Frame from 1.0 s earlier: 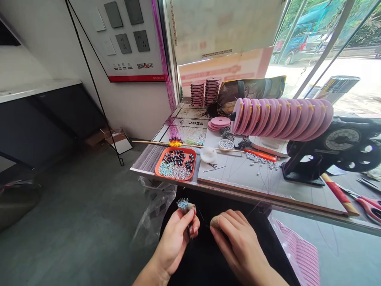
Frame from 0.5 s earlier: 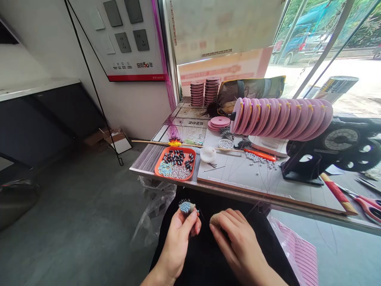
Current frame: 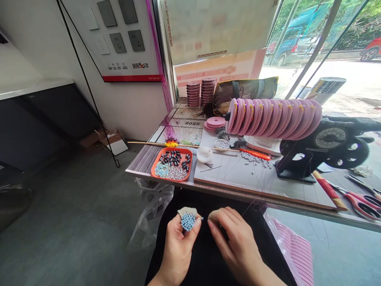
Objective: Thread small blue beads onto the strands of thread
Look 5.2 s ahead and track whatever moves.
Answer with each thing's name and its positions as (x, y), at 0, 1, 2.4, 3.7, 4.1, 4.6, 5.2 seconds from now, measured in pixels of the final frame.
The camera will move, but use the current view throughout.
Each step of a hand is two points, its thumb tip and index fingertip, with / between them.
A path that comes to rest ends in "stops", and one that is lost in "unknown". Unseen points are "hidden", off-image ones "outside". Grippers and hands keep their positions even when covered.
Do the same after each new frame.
bunch of pins with blue beads: (188, 222) (183, 206) (191, 218) (187, 209) (189, 210) (188, 214) (151, 196)
left hand: (201, 217)/(201, 220) (196, 208)/(191, 217) (197, 221)/(197, 224) (193, 215)/(192, 219) (195, 219)/(195, 223) (201, 218)/(200, 222) (162, 192)/(162, 199)
right hand: (213, 220)/(212, 232) (215, 223)/(210, 228) (215, 220)/(211, 227) (215, 225)/(210, 229) (215, 221)/(211, 226) (215, 221)/(208, 211) (214, 228)/(218, 247)

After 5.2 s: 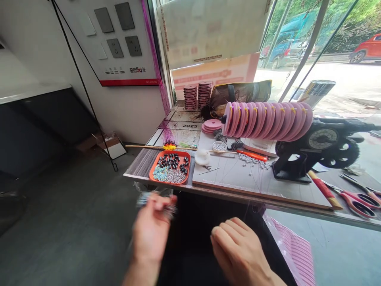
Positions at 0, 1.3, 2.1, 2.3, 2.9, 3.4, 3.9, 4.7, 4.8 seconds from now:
bunch of pins with blue beads: (149, 201) (188, 213) (178, 201) (186, 208) (191, 211) (192, 212) (192, 213) (196, 221) (198, 223)
left hand: (160, 196)/(161, 203) (202, 215)/(197, 223) (181, 200)/(179, 204) (199, 213)/(191, 224) (199, 218)/(194, 222) (197, 220)/(196, 223) (202, 221)/(197, 221) (207, 222)/(209, 222) (209, 224)/(212, 226)
right hand: (213, 231)/(218, 251) (216, 219)/(213, 230) (217, 222)/(213, 231) (212, 222)/(208, 230) (207, 226)/(204, 235) (207, 227)/(204, 234) (213, 218)/(211, 227) (210, 213)/(214, 225) (211, 215)/(215, 228)

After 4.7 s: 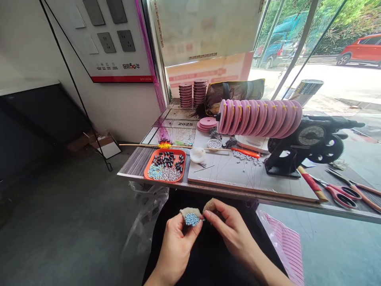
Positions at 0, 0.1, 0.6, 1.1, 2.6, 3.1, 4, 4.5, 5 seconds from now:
bunch of pins with blue beads: (192, 219) (194, 221) (193, 222) (200, 232) (189, 214) (126, 183) (177, 219) hidden hidden
left hand: (202, 220)/(205, 219) (204, 222)/(207, 223) (202, 221)/(205, 222) (210, 236)/(209, 246) (198, 215)/(198, 215) (144, 186)/(146, 191) (193, 229)/(184, 228) unknown
right hand: (205, 211)/(209, 222) (206, 212)/(210, 225) (214, 208)/(209, 213) (214, 216)/(216, 232) (205, 218)/(200, 215) (215, 223)/(215, 235) (257, 188)/(243, 191) (273, 149)/(263, 149) (196, 228)/(197, 230)

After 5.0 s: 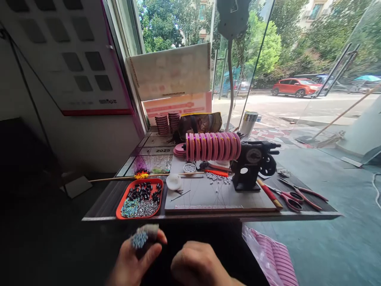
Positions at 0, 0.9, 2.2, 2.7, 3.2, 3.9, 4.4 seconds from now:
bunch of pins with blue beads: hidden (152, 191) (157, 276) (165, 282) (162, 259) (161, 247) (162, 253)
right hand: (172, 275)/(176, 278) (181, 257)/(190, 271) (185, 275)/(192, 283) (176, 267)/(185, 279) (180, 267)/(185, 274) (187, 262)/(187, 276) (183, 268)/(180, 281)

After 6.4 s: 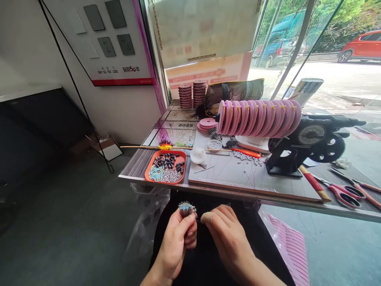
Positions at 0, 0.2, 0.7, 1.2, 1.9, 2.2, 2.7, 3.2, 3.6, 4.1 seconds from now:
bunch of pins with blue beads: (186, 209) (187, 210) (187, 210) (189, 211) (187, 212) (184, 210) (175, 202) (163, 201) (186, 202) (191, 206)
left hand: (198, 212)/(193, 221) (200, 212)/(194, 218) (199, 212)/(194, 220) (200, 213)/(195, 220) (199, 213)/(196, 217) (197, 212)/(197, 211) (183, 198)/(188, 212) (167, 194)/(170, 209) (198, 205)/(192, 216) (199, 210)/(197, 216)
right hand: (210, 220)/(203, 228) (208, 223)/(203, 232) (209, 221)/(204, 231) (208, 220)/(205, 233) (213, 217)/(210, 226) (206, 224)/(205, 212) (203, 229)/(201, 225) (210, 231)/(217, 254) (212, 219)/(207, 228) (209, 220)/(206, 231)

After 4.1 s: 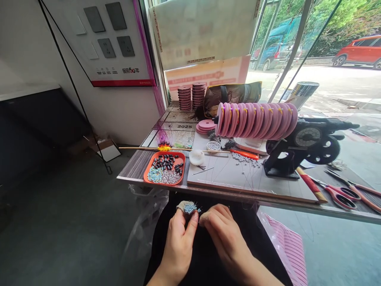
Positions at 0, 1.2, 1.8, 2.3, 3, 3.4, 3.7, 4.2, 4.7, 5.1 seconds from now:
bunch of pins with blue beads: (190, 208) (193, 212) (191, 212) (189, 213) (171, 204) (181, 202) (187, 205) (190, 208) (192, 211) (192, 212)
left hand: (197, 212)/(196, 218) (197, 215)/(198, 224) (197, 215)/(196, 223) (197, 215)/(198, 216) (173, 197)/(172, 205) (195, 205)/(191, 215) (196, 210)/(197, 211) (200, 212)/(195, 222) (199, 214)/(200, 215) (198, 218)/(197, 219)
right hand: (208, 222)/(205, 233) (208, 222)/(208, 236) (212, 217)/(209, 229) (214, 216)/(209, 222) (211, 231)/(218, 252) (210, 220)/(206, 222) (210, 218)/(208, 221) (208, 221)/(204, 226) (210, 219)/(206, 222) (216, 215)/(210, 218)

